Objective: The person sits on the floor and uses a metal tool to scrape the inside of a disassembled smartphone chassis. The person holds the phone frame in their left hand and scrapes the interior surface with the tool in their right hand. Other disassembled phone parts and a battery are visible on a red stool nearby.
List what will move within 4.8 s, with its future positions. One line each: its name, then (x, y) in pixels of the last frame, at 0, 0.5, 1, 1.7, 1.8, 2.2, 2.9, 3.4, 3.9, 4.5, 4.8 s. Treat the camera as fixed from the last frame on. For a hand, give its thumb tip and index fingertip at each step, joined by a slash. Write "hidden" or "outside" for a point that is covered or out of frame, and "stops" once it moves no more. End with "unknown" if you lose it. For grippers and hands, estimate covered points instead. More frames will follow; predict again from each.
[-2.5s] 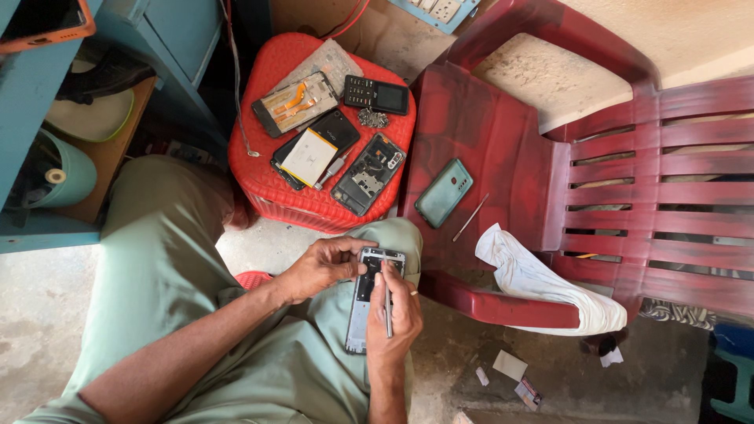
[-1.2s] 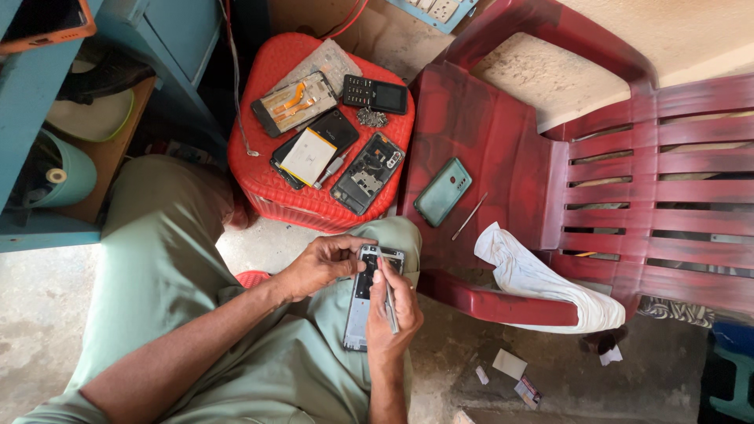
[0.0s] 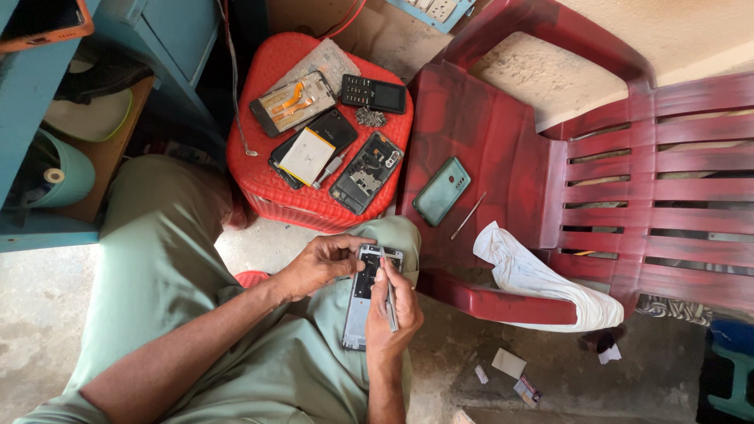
metal scraping knife: (389, 297) (381, 300) (414, 309) (410, 315) (407, 315) (396, 307) stops
right hand: (381, 272)/(387, 262) (374, 273)/(379, 262) (407, 281)/(409, 269) (399, 287)/(408, 274) (399, 287)/(405, 274) (386, 281)/(393, 268) (389, 279)/(396, 266) (395, 278)/(402, 266) (388, 277)/(395, 264) (400, 277)/(407, 267) (386, 280)/(394, 268)

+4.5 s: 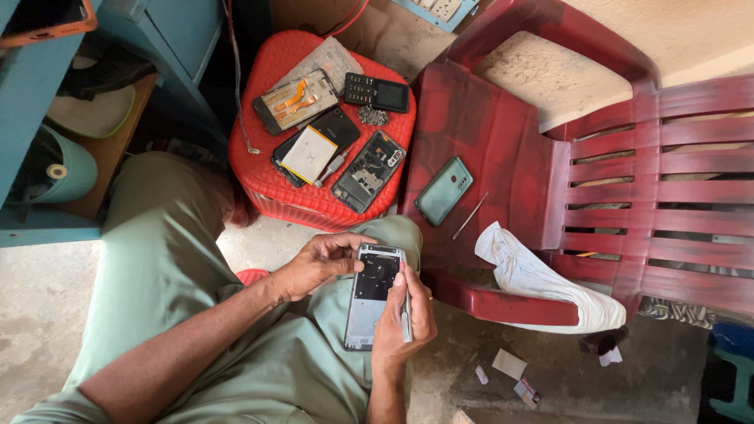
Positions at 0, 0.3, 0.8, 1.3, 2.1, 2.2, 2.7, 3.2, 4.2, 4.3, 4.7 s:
silver and black smartphone chassis: (373, 298) (375, 298) (370, 297) (371, 295) (371, 295) (371, 295) (363, 293) (360, 289) (358, 280) stops
metal scraping knife: (405, 304) (402, 302) (400, 292) (395, 290) (393, 288) (392, 286) (407, 285) (413, 282) (380, 307) stops
left hand: (359, 268)/(374, 245) (360, 264)/(372, 242) (372, 272)/(364, 237) (369, 284)/(362, 260) (369, 286)/(364, 260) (369, 285)/(364, 259) (365, 278)/(372, 263) (364, 274)/(376, 259) (336, 286)/(347, 280) stops
right hand: (402, 276)/(409, 267) (387, 280)/(396, 268) (387, 267)/(395, 255) (388, 265)/(393, 256) (385, 264)/(391, 253) (384, 263)/(389, 252) (387, 267)/(389, 254) (396, 262)/(400, 250) (365, 277)/(366, 268) stops

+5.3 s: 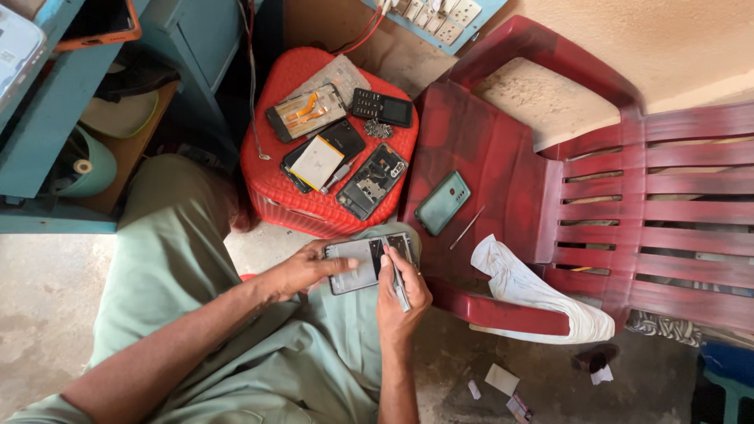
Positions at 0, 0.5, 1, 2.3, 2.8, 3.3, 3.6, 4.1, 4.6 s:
metal scraping knife: (397, 280) (375, 288) (396, 282) (350, 288) (362, 288) (383, 284) (392, 281) (398, 280) (352, 283)
right hand: (386, 258)/(393, 248) (365, 269)/(367, 256) (387, 256)/(392, 245) (335, 266)/(338, 254) (350, 265)/(355, 254) (375, 261)/(378, 247) (384, 259)/(387, 246) (388, 257)/(394, 246) (333, 261)/(338, 250)

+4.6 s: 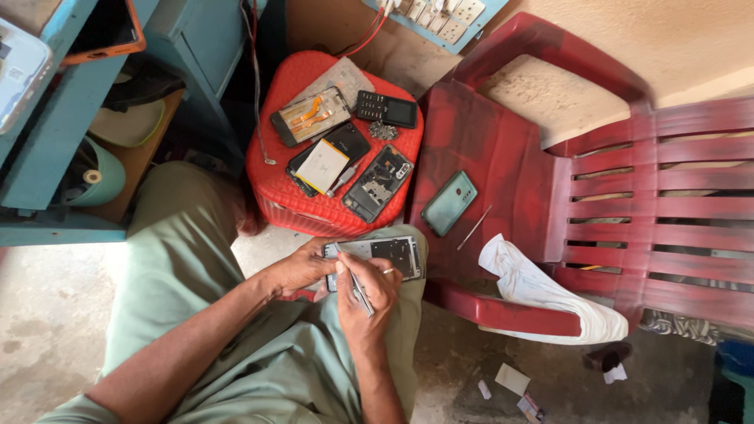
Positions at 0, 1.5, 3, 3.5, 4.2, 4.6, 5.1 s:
metal scraping knife: (357, 286) (413, 280) (384, 281) (397, 284) (409, 296) (406, 292) (419, 285)
left hand: (345, 263)/(354, 264) (346, 268)/(353, 263) (345, 264)/(351, 261) (344, 268)/(351, 263) (353, 280)/(355, 274) (351, 276)/(353, 272) (347, 268)/(353, 259)
right hand: (338, 265)/(343, 253) (403, 259)/(408, 248) (373, 260)/(379, 253) (388, 261)/(392, 251) (399, 275)/(407, 263) (396, 268)/(405, 256) (413, 265)/(419, 254)

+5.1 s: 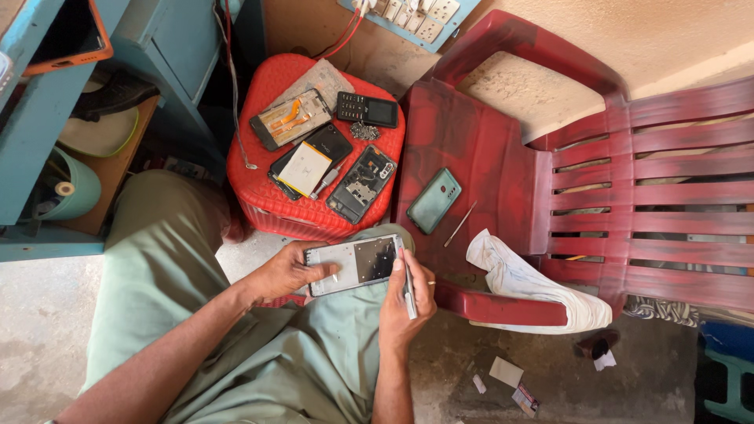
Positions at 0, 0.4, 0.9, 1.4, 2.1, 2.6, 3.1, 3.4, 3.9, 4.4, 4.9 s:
silver and black smartphone chassis: (355, 265) (354, 266) (355, 266) (353, 272) (355, 288) stops
metal scraping knife: (408, 283) (409, 278) (408, 278) (410, 283) (393, 283) (391, 281) (388, 281) (391, 282) (388, 282) (391, 281) (394, 280)
left hand: (335, 270)/(342, 261) (335, 271)/(341, 266) (335, 269)/(344, 260) (333, 280)/(339, 272) (345, 309)/(352, 287) (346, 312)/(353, 291) (346, 314)/(355, 288) (341, 308)/(354, 273) (342, 309)/(353, 283) (344, 308)/(351, 280) (342, 307)/(345, 273)
right hand: (401, 263)/(407, 252) (401, 258)/(407, 248) (401, 259)/(408, 249) (403, 260)/(409, 255) (383, 260)/(387, 248) (381, 259)/(386, 248) (376, 261)/(380, 248) (377, 264)/(378, 250) (380, 261)/(385, 247) stops

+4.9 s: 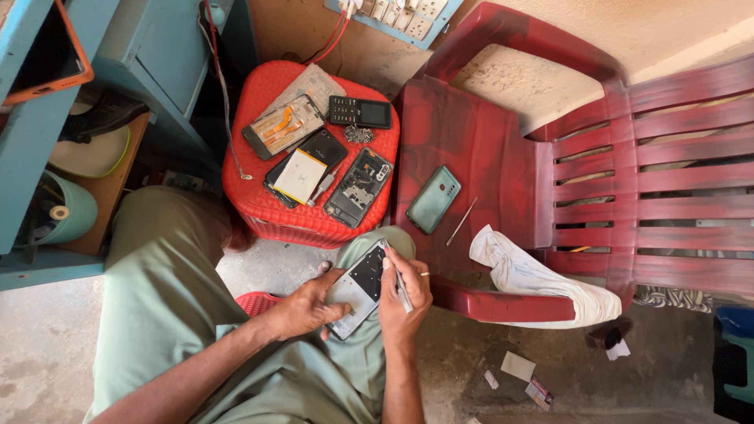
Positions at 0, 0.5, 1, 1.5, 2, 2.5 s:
silver and black smartphone chassis: (359, 289) (359, 294) (360, 292) (362, 291) (276, 236) (256, 214)
metal scraping knife: (399, 281) (393, 288) (390, 297) (380, 310) (424, 244) (453, 195)
left hand: (348, 310)/(350, 276) (348, 314)/(356, 287) (347, 311)/(358, 286) (349, 310)/(359, 283) (281, 262)/(288, 242) (264, 232)/(266, 217)
right hand: (388, 260)/(392, 247) (386, 264)/(392, 252) (374, 278)/(375, 266) (360, 293)/(361, 280) (425, 234)/(417, 232) (448, 198)/(449, 195)

